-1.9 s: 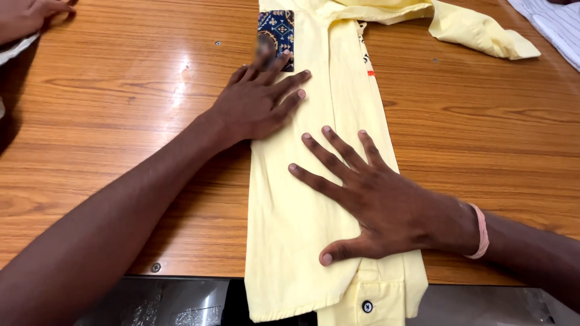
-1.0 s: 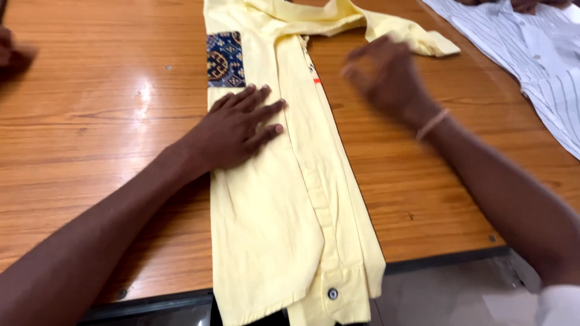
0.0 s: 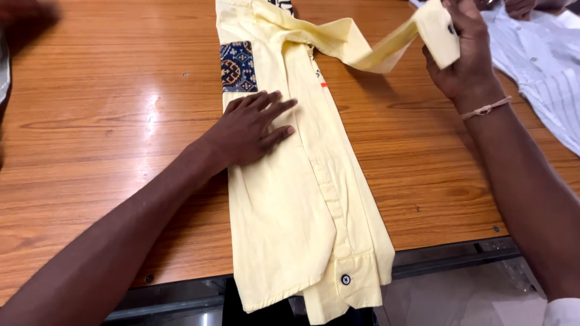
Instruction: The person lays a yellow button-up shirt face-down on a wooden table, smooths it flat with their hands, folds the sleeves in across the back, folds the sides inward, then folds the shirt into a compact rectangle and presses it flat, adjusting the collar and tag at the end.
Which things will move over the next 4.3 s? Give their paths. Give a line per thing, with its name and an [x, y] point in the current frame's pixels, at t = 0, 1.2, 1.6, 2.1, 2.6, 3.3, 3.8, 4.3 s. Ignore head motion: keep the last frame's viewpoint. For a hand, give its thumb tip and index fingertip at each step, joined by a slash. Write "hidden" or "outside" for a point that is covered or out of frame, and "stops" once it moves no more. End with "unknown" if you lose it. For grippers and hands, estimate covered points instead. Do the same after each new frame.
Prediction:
yellow button-up shirt: [297, 145] [283, 145] [281, 144] [283, 146] [281, 142] [285, 133] stops
left hand: [292, 130]/[293, 101] [244, 97]/[247, 76] [258, 94]/[241, 71] [248, 104]/[241, 76] [287, 127]/[283, 100] [302, 138]/[295, 103] [310, 145]/[309, 134] [308, 146]/[309, 134]
right hand: [447, 7]/outside [358, 225]/[326, 211] [336, 212]/[318, 191] [322, 223]/[292, 206] [300, 142]/[299, 97] [280, 80]/[280, 64] [273, 59]/[271, 45] [263, 73]/[265, 40]

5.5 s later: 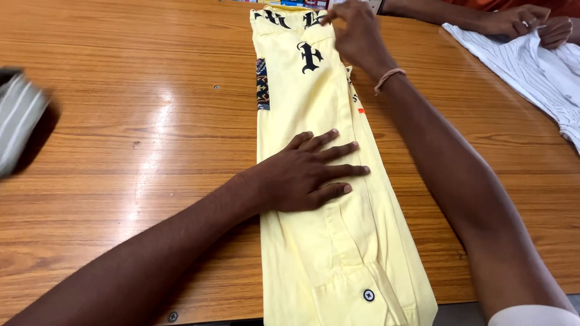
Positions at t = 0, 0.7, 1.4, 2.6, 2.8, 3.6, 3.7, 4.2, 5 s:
yellow button-up shirt: [319, 149] [319, 148] [313, 144] [316, 139] [324, 143] [336, 163] [339, 164] [330, 107] [309, 105]
left hand: [349, 189]/[368, 170] [386, 274]/[406, 222] outside/[434, 312] outside/[340, 262] outside/[330, 286] [347, 322]/[367, 294] [346, 323]/[375, 290] [367, 74]/[343, 44] [275, 105]/[257, 82]
right hand: [326, 39]/[322, 28] [274, 78]/[283, 55] [271, 76]/[280, 53] [285, 100]/[292, 71] [309, 130]/[303, 95] [317, 134]/[310, 109] [318, 138]/[311, 112] [352, 89]/[332, 74] [344, 104]/[359, 55]

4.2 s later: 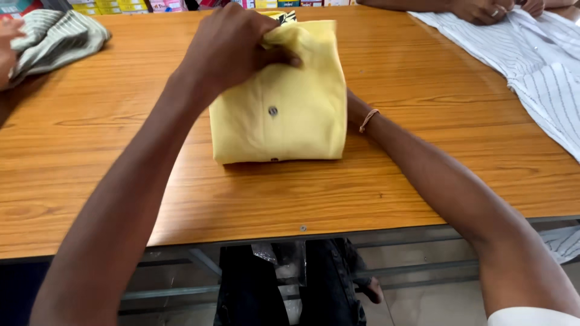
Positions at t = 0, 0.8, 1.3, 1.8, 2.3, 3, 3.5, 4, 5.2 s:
left hand: [294, 63]/[276, 42] [244, 100]/[230, 84] [270, 104]/[264, 83] [270, 115]/[270, 87] [242, 104]/[240, 81] [258, 103]/[246, 65] [246, 101]/[230, 69] [282, 129]/[277, 98] [293, 154]/[284, 111]
right hand: [298, 80]/[286, 71] [301, 96]/[312, 55] [302, 97]/[311, 62] [280, 105]/[280, 84] [293, 94]/[299, 63] [285, 99]/[291, 59] [291, 94]/[299, 71] [298, 92]/[299, 78] [284, 104]/[300, 80]

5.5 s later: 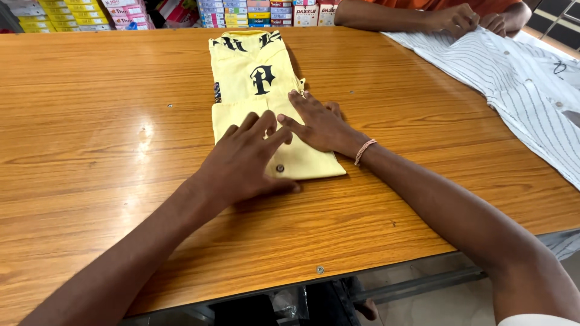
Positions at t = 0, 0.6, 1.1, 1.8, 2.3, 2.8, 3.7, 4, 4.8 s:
yellow button-up shirt: [266, 110] [271, 134] stops
left hand: [297, 191]/[286, 142] [295, 150]/[295, 162] [284, 148]/[270, 108] [282, 151]/[271, 114] [311, 173]/[289, 127] [317, 178]/[300, 134] [255, 133]/[244, 109] [259, 134]/[252, 131] [265, 140]/[258, 128]
right hand: [279, 120]/[292, 93] [278, 171]/[268, 144] [287, 126]/[288, 101] [284, 130]/[286, 105] [293, 136]/[286, 105] [299, 140]/[286, 103] [283, 134]/[286, 109] stops

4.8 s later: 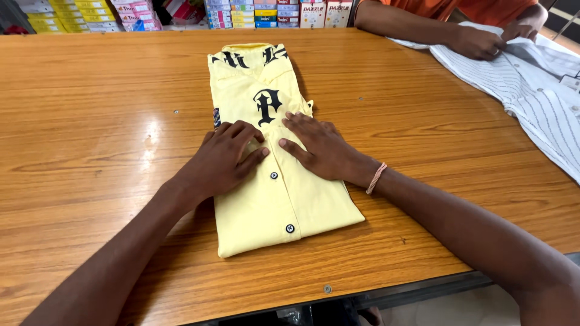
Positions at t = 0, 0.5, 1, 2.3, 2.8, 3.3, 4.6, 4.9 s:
yellow button-up shirt: [272, 147] [272, 147] [274, 148] [274, 147] [271, 144] [271, 148] [270, 139] [279, 167]
left hand: [265, 152]/[259, 140] [264, 152]/[260, 135] [264, 153]/[259, 135] [263, 154]/[260, 136] [263, 153]/[262, 132] [263, 155]/[265, 136] [295, 240]/[275, 198] [282, 252]/[286, 229]
right hand: [283, 145]/[287, 118] [284, 143]/[287, 117] [284, 143]/[288, 118] [285, 143]/[288, 119] [283, 142]/[286, 118] [282, 143]/[286, 118] [281, 131]/[282, 120] [286, 117]/[297, 132]

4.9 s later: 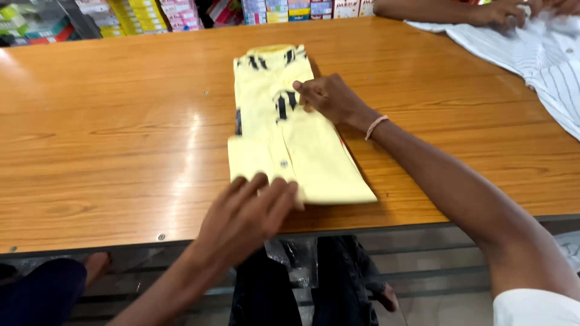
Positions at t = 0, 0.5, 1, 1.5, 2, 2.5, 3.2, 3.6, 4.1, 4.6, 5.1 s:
yellow button-up shirt: [285, 129] [283, 86] [281, 102] [281, 97] [277, 99] [278, 103] [288, 102] [296, 128] [299, 125] [300, 131] [298, 130]
left hand: [282, 196]/[286, 177] [275, 22]/[262, 20] [266, 84]/[239, 78] [260, 59]/[245, 52] [295, 105]/[280, 84] [303, 133]/[290, 96] [254, 98]/[240, 82] [259, 117]/[241, 105] [259, 115]/[252, 94] [270, 134]/[268, 108] [252, 104]/[236, 104]
right hand: [294, 86]/[306, 103] [317, 79]/[314, 72] [317, 72]/[325, 87] [320, 79]/[320, 78] [314, 89]/[316, 80] [306, 104]/[303, 84] [315, 92]/[329, 77] [330, 85]/[340, 82] [339, 82]/[344, 71] [335, 86]/[341, 76] [334, 80]/[346, 66]

